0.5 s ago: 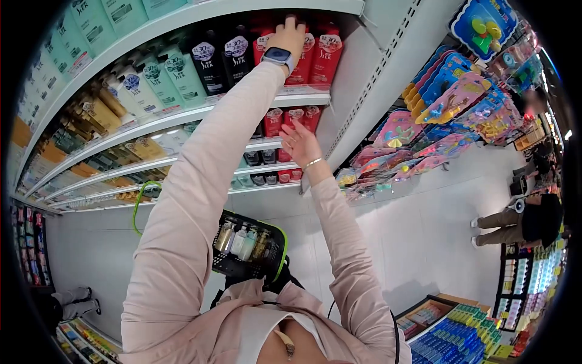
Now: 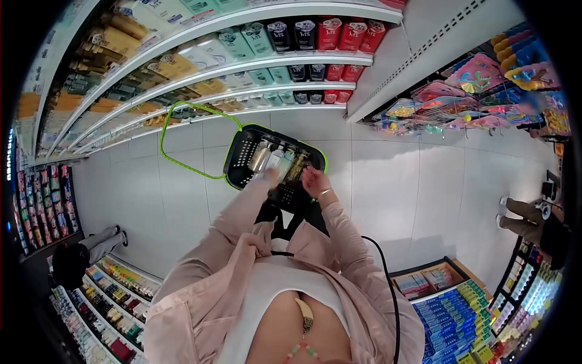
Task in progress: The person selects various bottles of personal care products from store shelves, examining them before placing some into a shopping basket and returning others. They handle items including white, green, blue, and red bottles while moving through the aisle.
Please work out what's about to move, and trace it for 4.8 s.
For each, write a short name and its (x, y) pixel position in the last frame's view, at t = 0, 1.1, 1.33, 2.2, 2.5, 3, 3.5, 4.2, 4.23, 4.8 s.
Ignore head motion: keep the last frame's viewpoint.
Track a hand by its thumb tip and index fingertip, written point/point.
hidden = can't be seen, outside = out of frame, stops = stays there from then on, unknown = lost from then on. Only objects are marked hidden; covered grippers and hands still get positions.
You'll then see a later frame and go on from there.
black shopping basket with green handle: (275, 166) (228, 147) (228, 151) (206, 213) (194, 228) (158, 217) (136, 210) (171, 179) (173, 178) (202, 172)
left hand: (277, 172)/(278, 164) (194, 172)/(197, 167) (178, 164)/(178, 164) (190, 213)/(192, 210) (183, 220)/(186, 217) (160, 221)/(163, 217) (129, 203)/(130, 197) (119, 188)/(120, 188) (121, 189)/(121, 189) (158, 191)/(160, 190)
right hand: (313, 168)/(307, 165) (221, 217)/(220, 218) (215, 212)/(215, 213) (167, 201)/(172, 194) (164, 213)/(169, 207) (149, 207)/(151, 204) (122, 193)/(124, 187) (156, 210)/(157, 209) (159, 210)/(160, 210) (202, 184)/(203, 185)

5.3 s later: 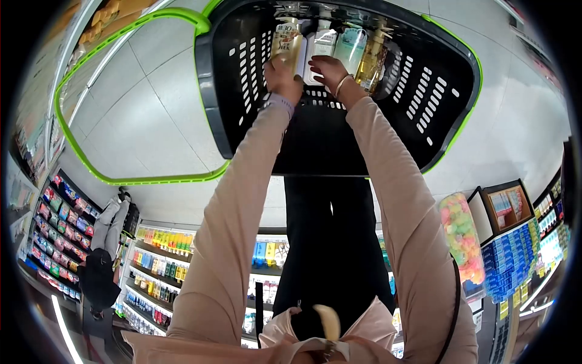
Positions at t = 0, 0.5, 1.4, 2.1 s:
pale yellow pump bottle: (286, 53) (300, 67) (332, 95) hidden
left hand: (294, 74)/(281, 56) (295, 70)/(290, 62) outside unknown
right hand: (310, 64)/(307, 58) (299, 62)/(300, 54) outside unknown

